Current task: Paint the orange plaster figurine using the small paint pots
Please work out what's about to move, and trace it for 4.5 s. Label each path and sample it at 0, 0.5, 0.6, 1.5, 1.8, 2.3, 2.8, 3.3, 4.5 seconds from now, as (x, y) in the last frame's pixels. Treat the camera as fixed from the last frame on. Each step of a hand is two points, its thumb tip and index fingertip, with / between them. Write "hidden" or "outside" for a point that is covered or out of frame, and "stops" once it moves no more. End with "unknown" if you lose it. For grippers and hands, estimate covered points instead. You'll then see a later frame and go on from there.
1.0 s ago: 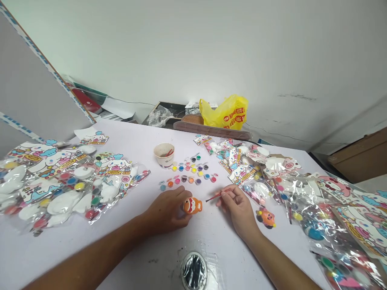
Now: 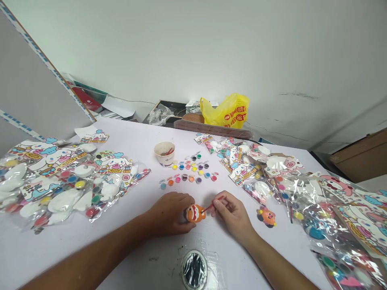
right hand: (212, 200)/(213, 207) (215, 197)/(213, 203) (214, 198)/(213, 205) (216, 196)/(215, 204) (215, 198)/(215, 206) (217, 196)/(217, 205) (216, 196)/(215, 204) (219, 196)/(216, 202) (217, 200)/(216, 210)

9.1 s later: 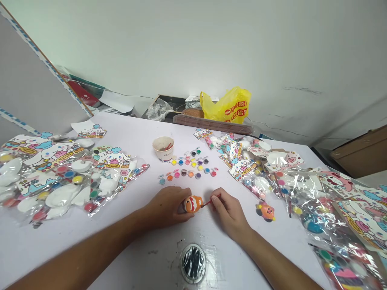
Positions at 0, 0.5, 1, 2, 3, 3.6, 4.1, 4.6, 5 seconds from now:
right hand: (214, 197)/(212, 207) (215, 196)/(213, 205) (217, 194)/(211, 197) (214, 201)/(209, 207) (214, 202)/(209, 210) (214, 199)/(207, 202) (215, 198)/(210, 204) (213, 200)/(207, 205) (216, 199)/(212, 206)

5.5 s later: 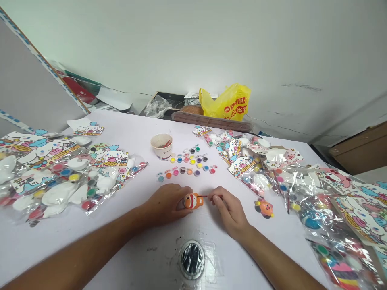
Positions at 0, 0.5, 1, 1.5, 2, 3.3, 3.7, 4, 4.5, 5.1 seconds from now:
thin red paintbrush: (209, 197) (212, 196) (213, 197) (212, 195) (214, 191) (174, 172) (174, 171) (175, 169) (217, 188) (214, 193)
left hand: (192, 209)/(189, 200) (190, 210)/(189, 201) (191, 209)/(192, 197) (190, 209)/(194, 196) (190, 211)/(190, 200) (192, 216)/(192, 201) (192, 215)/(191, 201) (192, 215)/(190, 202) (189, 209)/(193, 198) (189, 205)/(196, 194)
right hand: (215, 196)/(210, 203) (219, 194)/(214, 203) (219, 193)/(215, 203) (223, 194)/(214, 201) (223, 188)/(216, 195) (174, 167)/(171, 175) (174, 166)/(174, 177) (177, 160)/(176, 172) (228, 180)/(220, 186) (225, 183)/(216, 193)

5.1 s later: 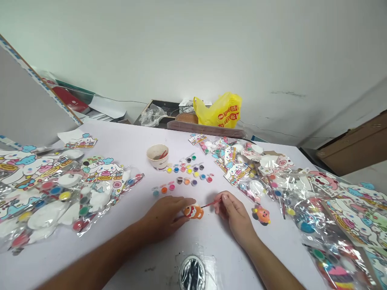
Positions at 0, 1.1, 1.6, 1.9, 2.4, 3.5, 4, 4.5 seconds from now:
orange plaster figurine: (193, 212) (191, 209) (194, 225) stops
thin red paintbrush: (212, 204) (220, 199) (210, 210) (208, 209) (206, 209) (210, 209) (206, 209) (205, 209)
left hand: (188, 217)/(194, 204) (188, 217)/(185, 212) (183, 233)/(197, 219) (185, 232)/(196, 216) (186, 231)/(193, 219) (183, 231)/(196, 222) (184, 231)/(195, 219) (183, 233)/(193, 216)
right hand: (222, 193)/(214, 203) (231, 188)/(224, 197) (219, 196)/(212, 208) (217, 198)/(210, 210) (214, 200)/(208, 209) (217, 196)/(212, 208) (214, 199)/(207, 209) (214, 199)/(208, 209)

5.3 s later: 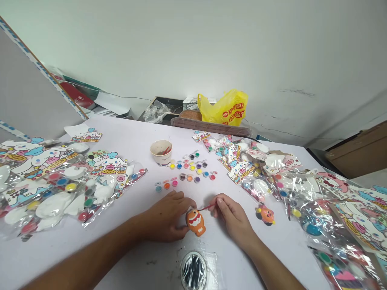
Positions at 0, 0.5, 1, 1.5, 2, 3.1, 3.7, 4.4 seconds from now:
thin red paintbrush: (209, 207) (211, 208) (212, 210) (210, 207) (211, 210) (212, 211) (217, 205) (218, 204)
left hand: (185, 227)/(195, 214) (187, 228)/(198, 217) (186, 228)/(197, 217) (186, 228)/(197, 217) (187, 228)/(196, 217) (187, 228)/(196, 217) (182, 228)/(201, 203) (191, 227)/(198, 210)
right hand: (218, 197)/(210, 208) (219, 196)/(212, 208) (219, 195)/(213, 209) (219, 196)/(211, 208) (220, 196)/(213, 210) (220, 195)/(215, 211) (227, 191)/(220, 203) (229, 190)/(221, 202)

